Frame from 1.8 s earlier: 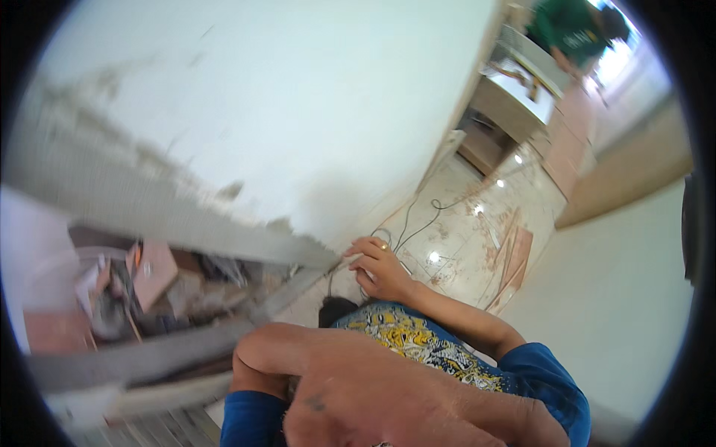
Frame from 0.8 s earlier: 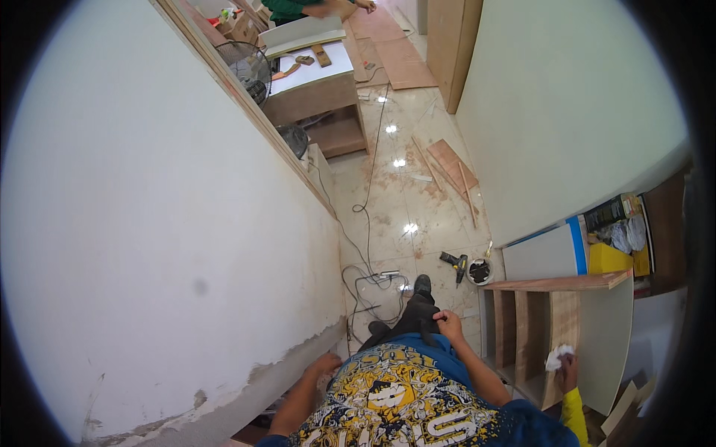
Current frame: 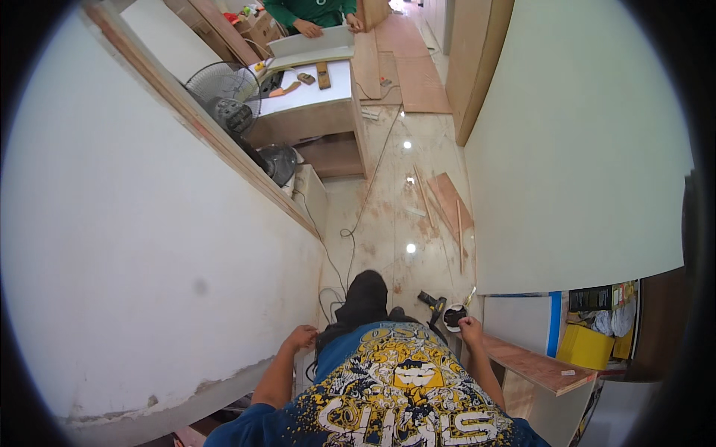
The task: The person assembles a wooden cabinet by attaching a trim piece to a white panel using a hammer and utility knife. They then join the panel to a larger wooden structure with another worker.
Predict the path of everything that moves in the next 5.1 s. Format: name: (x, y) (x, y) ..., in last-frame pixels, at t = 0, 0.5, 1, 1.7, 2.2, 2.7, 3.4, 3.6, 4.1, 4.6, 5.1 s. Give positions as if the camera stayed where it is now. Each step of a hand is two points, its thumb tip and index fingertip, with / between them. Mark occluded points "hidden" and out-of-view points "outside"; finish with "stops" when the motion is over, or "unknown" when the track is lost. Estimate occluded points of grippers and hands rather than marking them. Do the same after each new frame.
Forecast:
left hand: (319, 330)/(318, 334) (325, 289)/(326, 286) (359, 182)/(356, 187) (354, 169)/(354, 173) (366, 152)/(367, 155) (371, 128)/(372, 132) (400, 100)/(400, 105) (403, 103)/(402, 108) (418, 111)/(420, 117) (422, 105)/(421, 111) (416, 100)/(418, 106)
right hand: (459, 322)/(459, 322) (448, 312)/(449, 316) (451, 256)/(451, 257) (482, 200)/(481, 200) (460, 142)/(460, 145) (434, 100)/(434, 104) (433, 70)/(434, 73) (431, 71)/(432, 74) (435, 76)/(436, 79) (428, 74)/(428, 77) (435, 68)/(437, 72)

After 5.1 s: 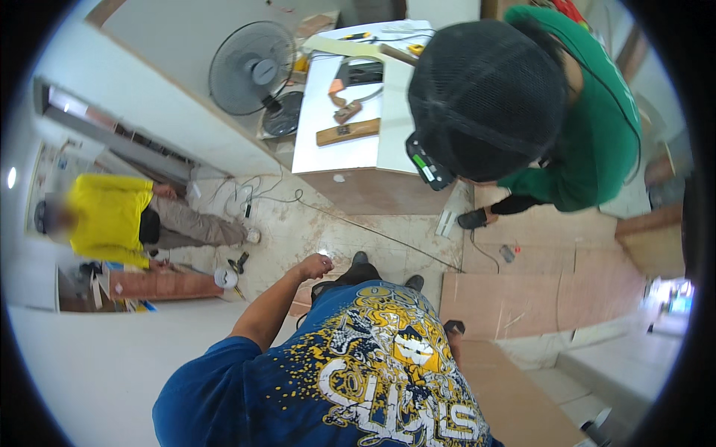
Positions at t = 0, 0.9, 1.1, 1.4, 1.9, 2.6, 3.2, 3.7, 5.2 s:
white laminated plywood panel: (396, 121) (396, 121) (396, 121) (396, 121) (396, 121) (368, 98) (292, 64) (283, 80) (289, 79)
white edge banding strip: (370, 95) (370, 95) (370, 95) (370, 95) (370, 95) (370, 95) (370, 95) (370, 95) (356, 48)
left hand: (333, 268)/(331, 269) (318, 284)/(319, 284) (311, 284)/(313, 286) (317, 264)/(319, 266) (322, 261)/(321, 265) (391, 148)/(386, 150) (324, 146)/(327, 138) (306, 151)/(312, 138) (344, 68)/(347, 67)
right hand: (444, 326)/(441, 327) (445, 300)/(444, 299) (445, 295)/(444, 295) (434, 318)/(432, 318) (430, 314)/(430, 314) (429, 306)/(428, 308) (408, 224)/(410, 223) (347, 132)/(342, 126) (349, 155)/(349, 142)

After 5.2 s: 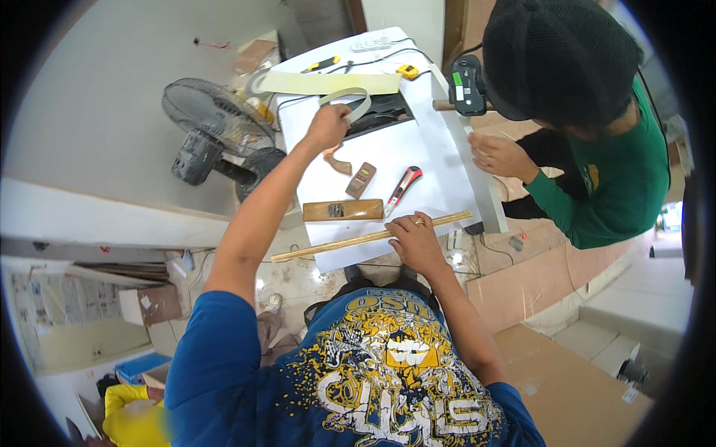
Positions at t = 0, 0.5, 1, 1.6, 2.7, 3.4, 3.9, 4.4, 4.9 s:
white laminated plywood panel: (373, 238) (362, 229) (362, 215) (374, 231) (353, 231) (370, 230) (382, 225) stops
white edge banding strip: (358, 94) (308, 130) (280, 195) (348, 131) (339, 222) (356, 217) (377, 215) stops
left hand: (344, 122)/(345, 118) (251, 197)/(253, 182) (248, 252)/(250, 223) (244, 223)/(262, 204) (268, 261)/(267, 246) (290, 261)/(286, 228) (308, 255)/(305, 236) (301, 249)/(300, 239) (303, 247)/(302, 234)
right hand: (392, 242)/(388, 227) (399, 221)/(397, 202) (395, 209)/(393, 177) (388, 236)/(384, 209) (442, 180)/(428, 172) (426, 188)/(425, 176) (430, 187)/(433, 174) (437, 192)/(438, 186) (446, 193)/(451, 194)

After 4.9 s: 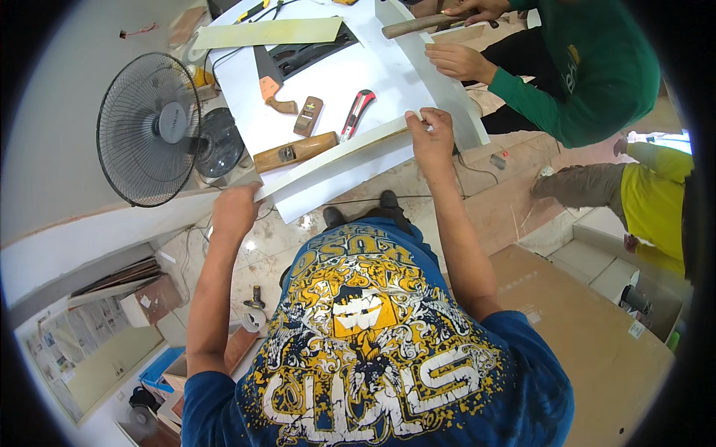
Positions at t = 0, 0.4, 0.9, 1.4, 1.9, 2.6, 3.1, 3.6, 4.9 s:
left hand: (262, 201)/(258, 187) (268, 199)/(262, 183) (273, 195)/(265, 179) (274, 191)/(265, 180) stops
right hand: (407, 115)/(415, 116) (414, 114)/(421, 113) (418, 115)/(425, 114) stops

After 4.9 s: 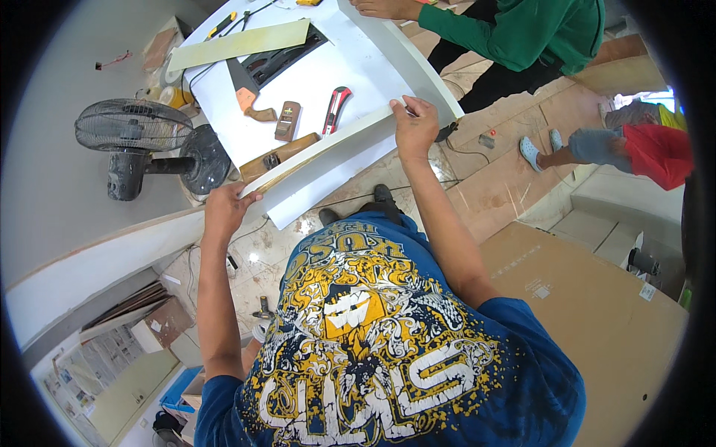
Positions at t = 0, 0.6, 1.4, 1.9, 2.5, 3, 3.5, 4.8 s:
left hand: (259, 196)/(245, 195) (262, 195)/(247, 194) (263, 198)/(250, 187) (255, 187)/(248, 174) (264, 190)/(254, 181) stops
right hand: (392, 104)/(403, 99) (395, 105)/(404, 103) (393, 115)/(387, 107) (395, 112)/(385, 104) (394, 110)/(389, 106) (394, 111)/(391, 108) (395, 112)/(391, 109) (334, 150)/(327, 148)

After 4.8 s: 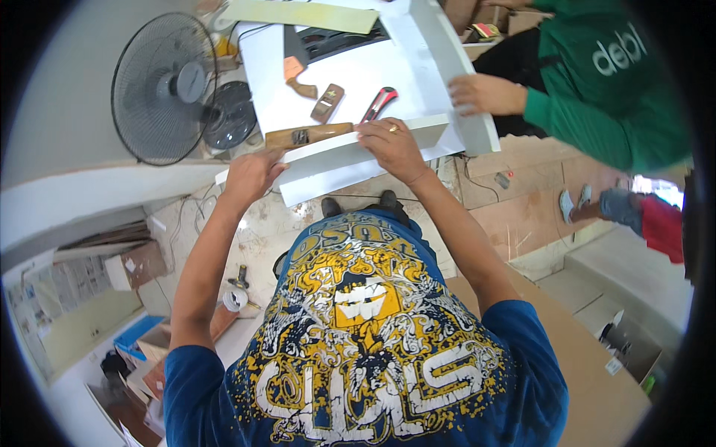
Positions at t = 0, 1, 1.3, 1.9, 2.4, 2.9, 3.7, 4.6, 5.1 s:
white laminated plywood panel: (351, 146) (355, 147) (364, 151) (354, 146) (354, 146) (353, 147) (346, 151) (344, 156) (339, 159)
white edge banding strip: (342, 140) (350, 137) (361, 140) (350, 137) (352, 136) (351, 136) (339, 138) (332, 152) (330, 155)
left hand: (285, 167)/(281, 155) (286, 167)/(284, 151) (283, 171)/(280, 156) (276, 174)/(275, 157) (272, 173)/(270, 159) (264, 171)/(263, 160) (274, 172)/(268, 158) (292, 170)/(288, 159) (292, 175)/(290, 163)
right hand: (368, 146)/(362, 142) (401, 137)/(398, 135) (409, 150)/(426, 139) (412, 116)/(433, 116) (419, 115)/(428, 116) (422, 126)/(433, 125) (341, 156)/(344, 152) (314, 163)/(315, 149) (313, 168)/(310, 156)

